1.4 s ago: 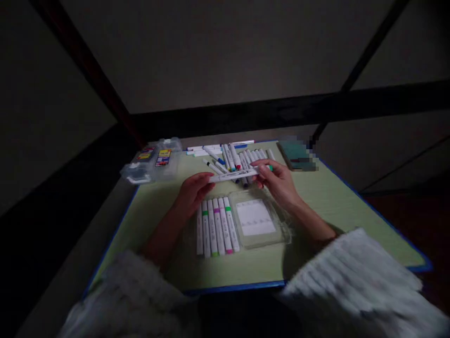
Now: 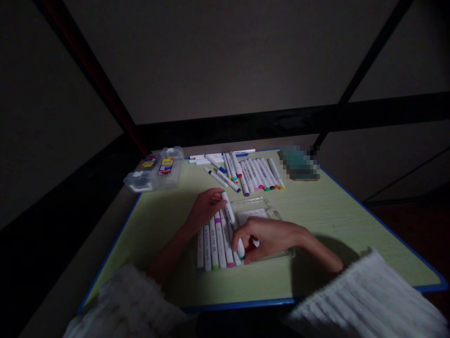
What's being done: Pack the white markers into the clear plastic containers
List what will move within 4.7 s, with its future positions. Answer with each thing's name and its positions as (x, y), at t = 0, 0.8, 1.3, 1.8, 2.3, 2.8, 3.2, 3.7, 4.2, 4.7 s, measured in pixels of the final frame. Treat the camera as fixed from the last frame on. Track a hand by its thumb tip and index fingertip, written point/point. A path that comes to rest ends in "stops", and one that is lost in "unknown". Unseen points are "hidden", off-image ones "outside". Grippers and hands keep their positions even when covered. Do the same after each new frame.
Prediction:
white marker with green end: (233, 224) (239, 232) (240, 236) (241, 237) (243, 239) (244, 238) (248, 236) (253, 197) (263, 176) (271, 173)
left hand: (225, 202)/(224, 194) (232, 207)/(232, 199) (233, 210)/(232, 203) (232, 210)/(233, 204) (234, 213)/(234, 206) (234, 211)/(235, 206) (229, 201)/(234, 201) (229, 200)/(235, 205) (233, 203)/(235, 209) (234, 205)/(236, 210)
right hand: (248, 267)/(238, 258) (248, 278)/(242, 265) (249, 283)/(249, 269) (249, 283)/(253, 271) (252, 288)/(255, 270) (252, 286)/(251, 267) (267, 291)/(252, 261) (264, 230)/(254, 216) (273, 190)/(268, 180) (279, 184)/(275, 176)

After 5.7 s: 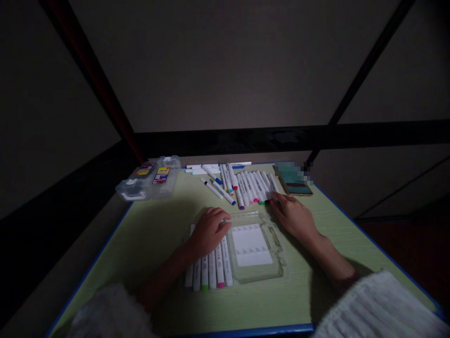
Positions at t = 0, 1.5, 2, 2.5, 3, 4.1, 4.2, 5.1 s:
left hand: (229, 223)/(232, 223) (229, 226)/(232, 224) (229, 226)/(232, 225) (227, 223)/(231, 223) (219, 217)/(221, 218) (224, 213)/(228, 204) (224, 214)/(227, 206) (224, 213)/(225, 207)
right hand: (274, 202)/(272, 195) (271, 205)/(271, 198) (273, 204)/(272, 198) (270, 205)/(270, 200) (269, 206)/(267, 202) stops

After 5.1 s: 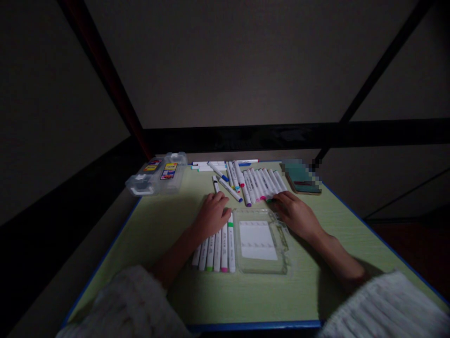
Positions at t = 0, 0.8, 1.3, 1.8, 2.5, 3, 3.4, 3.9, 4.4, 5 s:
white marker with black band: (217, 190) (216, 191) (227, 192) (235, 200) (260, 223) (267, 240) (269, 243) (265, 243) (265, 240) (246, 239)
left hand: (229, 209)/(231, 203) (220, 202)/(227, 202) (230, 204)/(236, 202) (230, 211)/(237, 207) (256, 257)/(258, 252) (267, 277)/(267, 275) (275, 289)/(270, 289) (271, 290)/(266, 288) (268, 291)/(264, 281) (251, 284)/(251, 281)
right hand: (277, 205)/(272, 201) (277, 205)/(272, 201) (276, 205)/(271, 201) (274, 208)/(267, 202) (270, 213)/(261, 193) (272, 215)/(259, 209) (269, 220)/(257, 215) (268, 220)/(257, 213) (267, 212)/(255, 207) (250, 219)/(236, 212)

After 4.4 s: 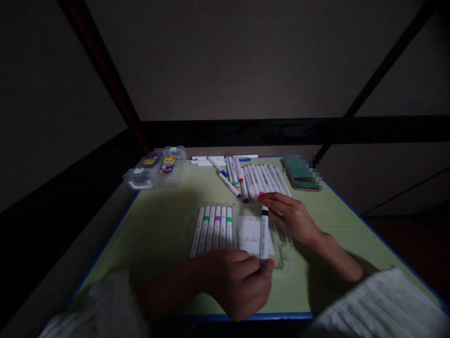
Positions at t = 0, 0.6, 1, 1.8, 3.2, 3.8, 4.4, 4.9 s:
white marker with black band: (264, 236) (246, 233) (243, 230) (240, 233) stops
left hand: (267, 285)/(262, 275) (250, 278)/(250, 275) (248, 273)/(246, 271) (247, 274)/(249, 268) (242, 270)/(243, 263) (242, 272)/(245, 265) stops
right hand: (267, 208)/(255, 203) (250, 214)/(236, 207) (246, 212)/(233, 206) (245, 214)/(233, 210) (247, 213)/(234, 211) (248, 214)/(234, 210) (248, 215)/(235, 210) (240, 209)/(236, 196)

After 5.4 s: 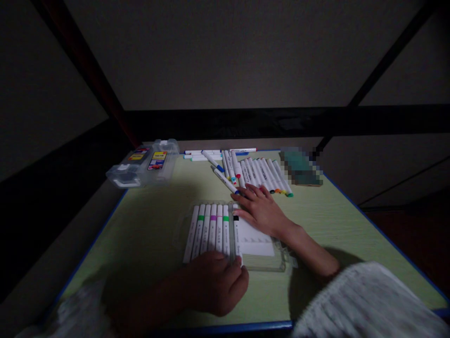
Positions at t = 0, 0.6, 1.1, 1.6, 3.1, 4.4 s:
white marker with dark blue end: (226, 182) (228, 184) (227, 191) (222, 203) (233, 215) (244, 238)
right hand: (234, 213)/(232, 196) (236, 210)/(232, 199) (235, 216)/(229, 207) (231, 232)/(223, 223) (242, 209)/(237, 186) (240, 215)/(233, 211)

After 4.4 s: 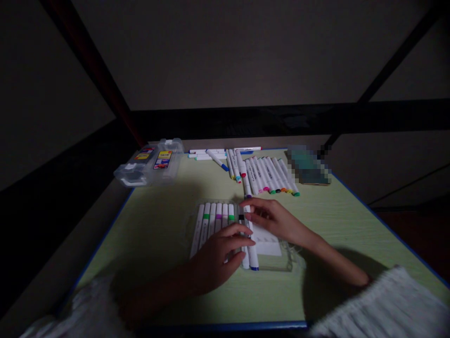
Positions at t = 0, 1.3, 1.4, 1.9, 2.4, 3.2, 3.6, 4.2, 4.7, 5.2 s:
white marker with dark blue end: (250, 238) (252, 237) (252, 238) (252, 238) (252, 238) (253, 230) (254, 223) (246, 193) (278, 169) (292, 170)
left hand: (243, 254)/(260, 251) (248, 265)/(267, 260) (248, 264)/(266, 260) (250, 266)/(265, 260) (251, 268)/(263, 269) (252, 272)/(265, 262) (252, 271)/(266, 260) (242, 252)/(257, 237) (243, 262)/(258, 255) (249, 267)/(258, 260)
right hand: (246, 214)/(239, 210) (246, 216)/(238, 212) (246, 216)/(238, 212) (245, 216)/(238, 212) (246, 216)/(239, 212) (250, 206)/(246, 204) (255, 200)/(251, 194) (246, 217)/(236, 208) (276, 181)/(277, 162) (292, 177)/(291, 171)

